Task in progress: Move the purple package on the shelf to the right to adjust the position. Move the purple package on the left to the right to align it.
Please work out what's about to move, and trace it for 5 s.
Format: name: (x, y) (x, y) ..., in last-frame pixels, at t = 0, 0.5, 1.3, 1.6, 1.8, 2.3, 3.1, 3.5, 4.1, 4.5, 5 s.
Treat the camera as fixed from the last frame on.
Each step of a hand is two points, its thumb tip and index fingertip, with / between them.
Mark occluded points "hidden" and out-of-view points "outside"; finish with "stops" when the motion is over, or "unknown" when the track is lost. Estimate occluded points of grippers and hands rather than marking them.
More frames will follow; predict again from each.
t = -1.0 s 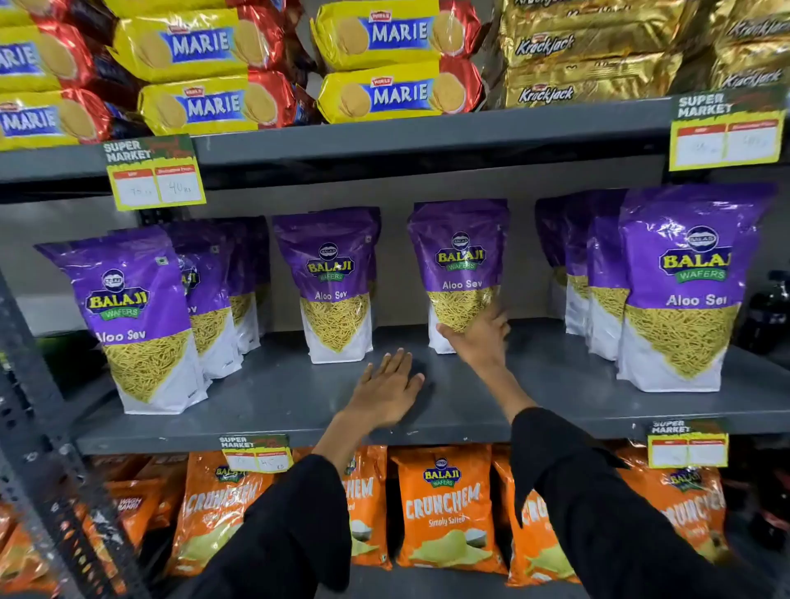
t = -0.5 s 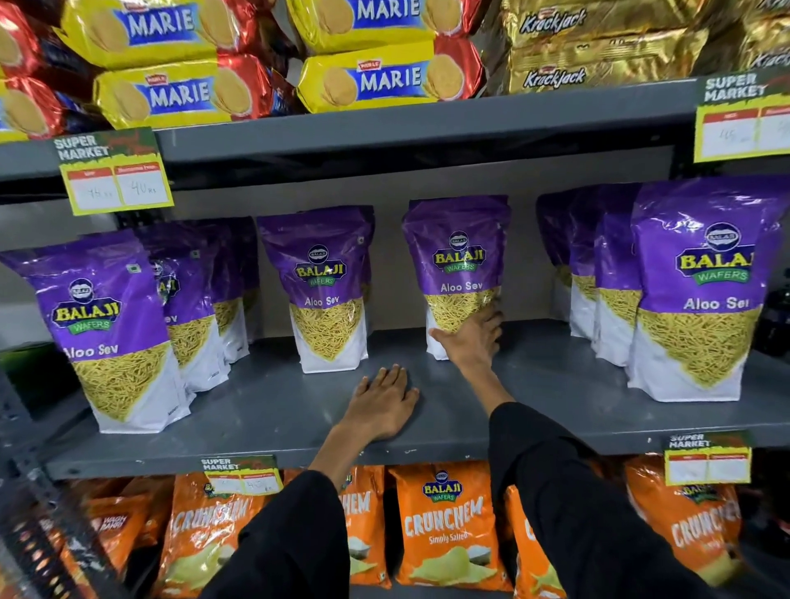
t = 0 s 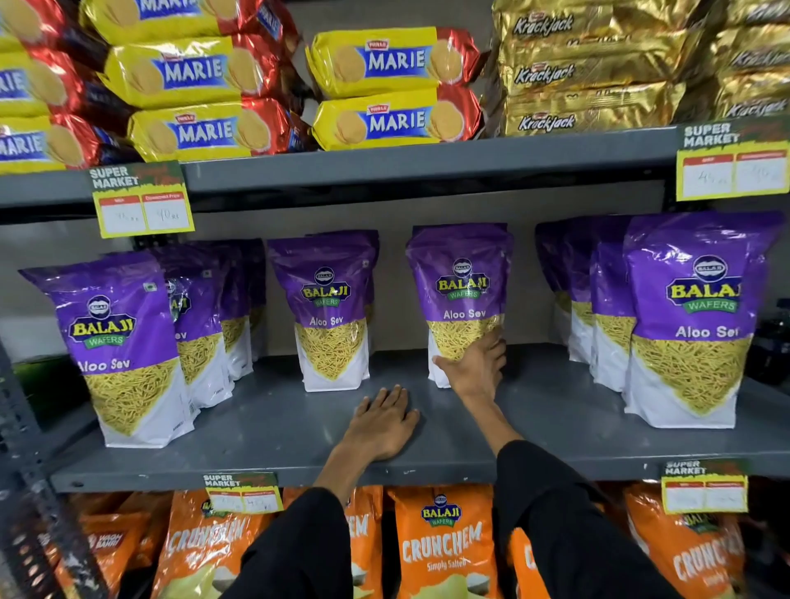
purple Balaji Aloo Sev package: (462, 306) (477, 323) (493, 338) (494, 338) (493, 336) (486, 328) (475, 325) stops
left hand: (415, 409)/(403, 385) (415, 408)/(403, 387) (417, 412)/(407, 405) (417, 420)/(409, 400) (417, 422)/(407, 398) (420, 422)/(408, 397) (418, 421)/(407, 397) (370, 417)/(368, 400) (264, 418)/(264, 396) stops
right hand: (431, 364)/(502, 334) (438, 388)/(523, 351) (451, 415)/(545, 376) (456, 416)/(545, 376) (454, 420)/(541, 376) (446, 405)/(531, 365) (432, 399)/(518, 362) (406, 420)/(421, 394) (288, 363)/(364, 333) (292, 364)/(365, 335) (277, 385)/(355, 354)

